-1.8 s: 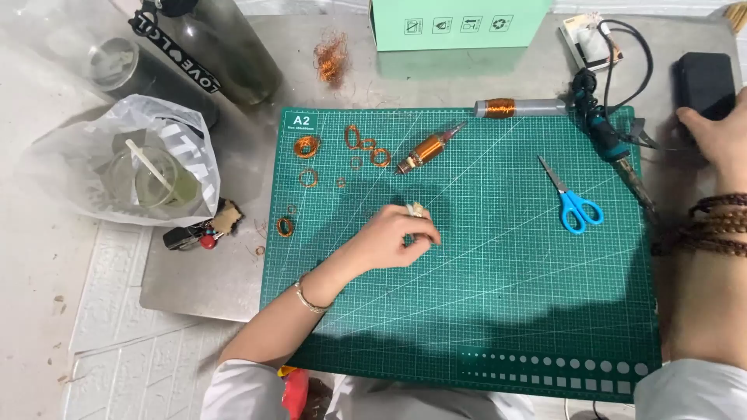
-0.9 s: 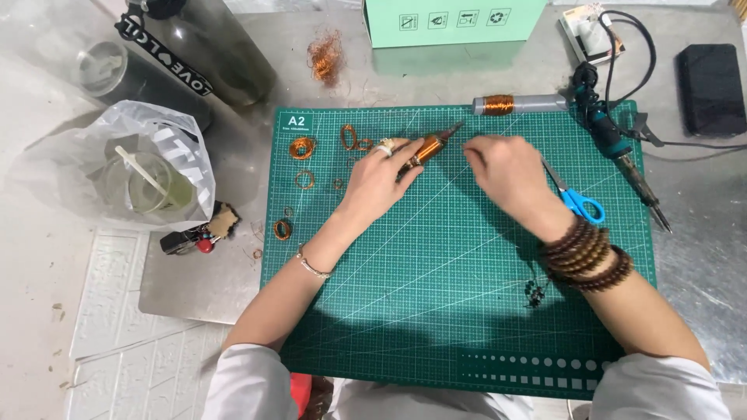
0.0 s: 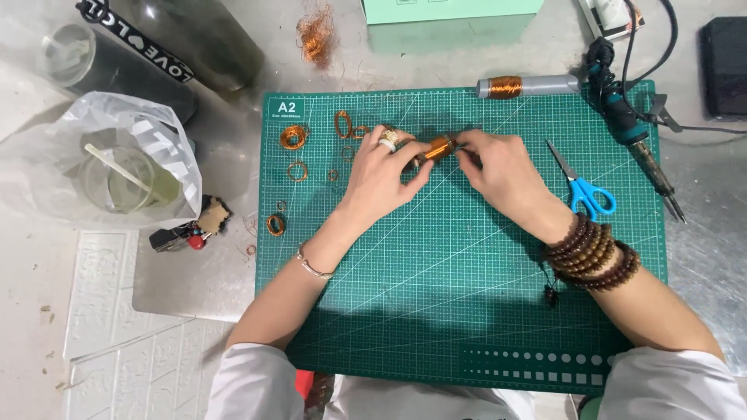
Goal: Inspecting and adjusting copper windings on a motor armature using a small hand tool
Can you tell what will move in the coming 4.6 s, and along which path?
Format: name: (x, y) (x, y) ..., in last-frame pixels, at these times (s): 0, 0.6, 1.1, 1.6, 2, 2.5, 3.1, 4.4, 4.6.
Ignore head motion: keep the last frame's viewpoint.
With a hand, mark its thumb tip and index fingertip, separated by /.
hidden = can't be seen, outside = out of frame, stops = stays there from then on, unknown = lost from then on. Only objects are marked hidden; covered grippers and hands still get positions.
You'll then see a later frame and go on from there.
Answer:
copper-wound motor armature: (437, 148) (440, 137) (391, 161) (394, 166) (421, 195) stops
left hand: (432, 164)/(429, 150) (441, 155)/(434, 126) (399, 168)/(379, 137) (398, 168)/(396, 138) (420, 196)/(428, 171) stops
right hand: (458, 153)/(456, 146) (467, 161)/(457, 166) (458, 181)/(449, 192) (487, 173)/(479, 184) (525, 157)/(521, 166) (522, 142)/(526, 117) (430, 223)/(429, 221) (428, 235)/(426, 239) (428, 237)/(427, 240)

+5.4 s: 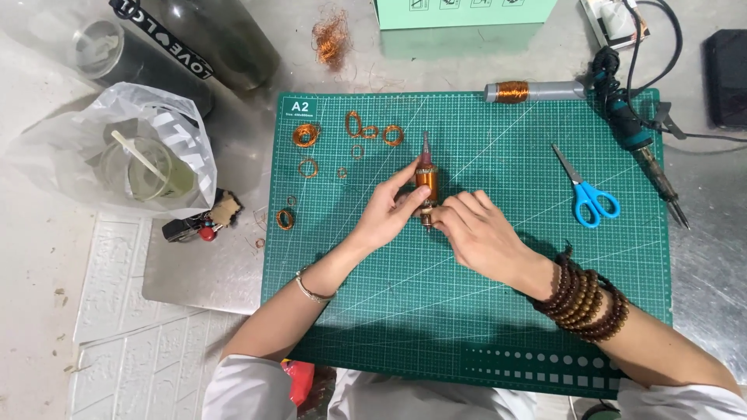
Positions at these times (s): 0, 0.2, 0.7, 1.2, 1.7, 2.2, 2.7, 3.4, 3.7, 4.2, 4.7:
copper-wound motor armature: (426, 184) (426, 186) (425, 178) (427, 180) (421, 181) (424, 184) (424, 183) (409, 172) (399, 163) (404, 164) (427, 185)
left hand: (426, 190)/(424, 155) (426, 189)/(424, 154) (421, 185)/(418, 149) (423, 194)/(421, 152) (415, 200)/(420, 155) (425, 199)/(426, 156) (431, 199)/(424, 156) (419, 190)/(402, 142) (408, 178)/(388, 132) (410, 178)/(394, 133) (420, 199)/(431, 168)
right hand: (436, 221)/(434, 220) (435, 224)/(432, 224) (436, 232)/(429, 232) (438, 235)/(426, 235) (435, 236)/(424, 237) (434, 236)/(423, 229) (456, 192)/(448, 187) (452, 212)/(446, 222) (451, 213)/(446, 224) (487, 189)/(469, 154) (490, 203)/(515, 212)

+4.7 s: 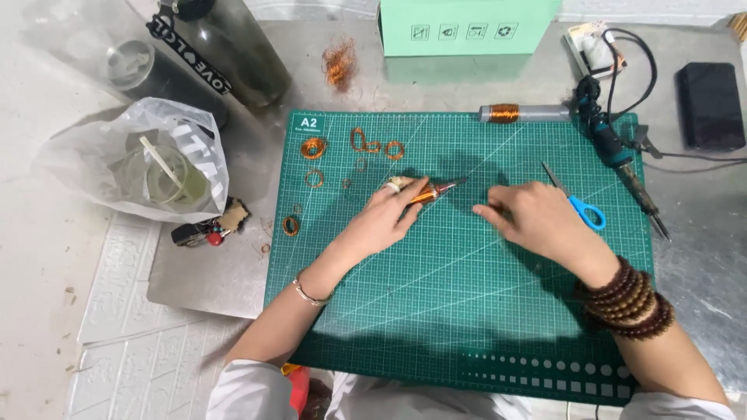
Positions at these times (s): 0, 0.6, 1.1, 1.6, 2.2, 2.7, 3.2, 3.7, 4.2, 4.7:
copper-wound motor armature: (424, 194) (418, 181) (404, 169) (401, 171) (403, 176) (397, 179) (379, 163) stops
left hand: (417, 206)/(428, 178) (414, 198)/(411, 169) (398, 182)/(407, 155) (395, 181)/(402, 152) (397, 184)/(402, 151) (395, 182)/(400, 154) (381, 172)/(378, 144) (387, 177)/(381, 149) (388, 180)/(377, 146) (378, 174)/(372, 144)
right hand: (482, 210)/(505, 219) (452, 227)/(454, 241) (429, 235)/(416, 231) (429, 230)/(419, 228) (427, 233)/(421, 247) (425, 237)/(420, 249) (460, 216)/(442, 198) (520, 167)/(513, 138) (511, 223)/(489, 229) (613, 199)/(613, 180)

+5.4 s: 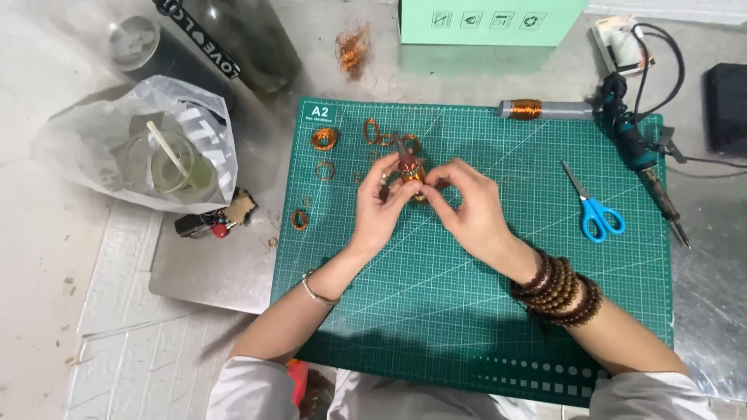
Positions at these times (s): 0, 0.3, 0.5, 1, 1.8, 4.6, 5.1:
copper-wound motor armature: (411, 170) (414, 175) (417, 176) (417, 180) (398, 179) (385, 167) (387, 171)
left hand: (415, 184)/(405, 152) (416, 186)/(408, 155) (417, 184)/(412, 157) (419, 186)/(418, 167) (393, 169)/(394, 152) (373, 157)/(378, 139) (380, 160)/(385, 146)
right hand: (427, 190)/(426, 184) (432, 186)/(430, 182) (431, 184)/(428, 182) (429, 193)/(430, 197) (470, 202)/(470, 208) unknown

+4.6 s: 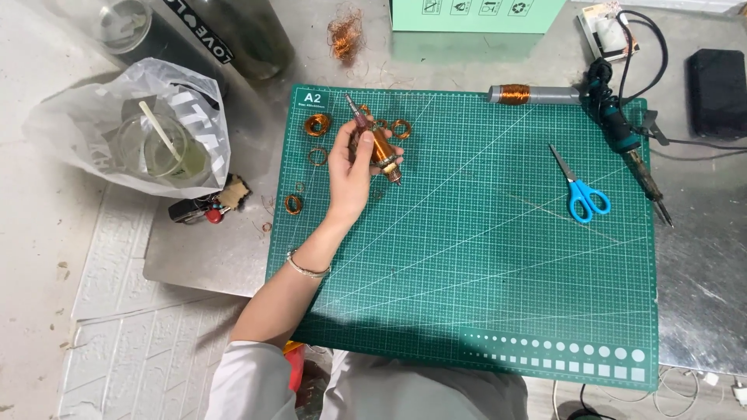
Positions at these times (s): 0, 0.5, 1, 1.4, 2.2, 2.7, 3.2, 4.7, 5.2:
copper-wound motor armature: (378, 146) (380, 149) (414, 180) (410, 181) (401, 184) stops
thin copper wire strand: hidden hidden hidden hidden (508, 189) (524, 193) (484, 240) hidden (564, 260)
left hand: (367, 135)/(371, 118) (373, 139)/(378, 125) (419, 188)/(409, 176) (475, 198)/(477, 168) (485, 196)/(492, 203) (481, 227)/(486, 219) (475, 250)/(474, 243) (331, 187)/(339, 188) (531, 266)/(546, 226)

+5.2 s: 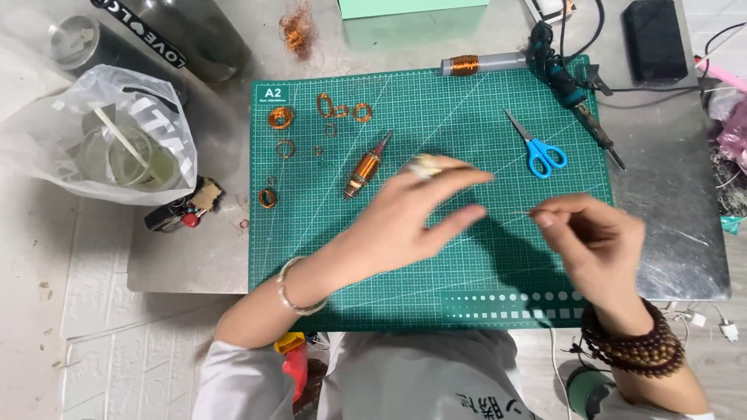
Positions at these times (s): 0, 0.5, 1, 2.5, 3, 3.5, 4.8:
thin copper wire strand: (519, 211) (484, 166) (475, 191) hidden hidden hidden hidden
left hand: (482, 216)/(492, 178) (446, 151)/(443, 145) (426, 202)/(439, 201) (388, 269)/(371, 275) (357, 256)/(363, 253) (374, 174)/(359, 155) (427, 148)/(440, 138)
right hand: (538, 218)/(534, 214) (529, 185)/(522, 198) (535, 159)/(524, 173) unknown

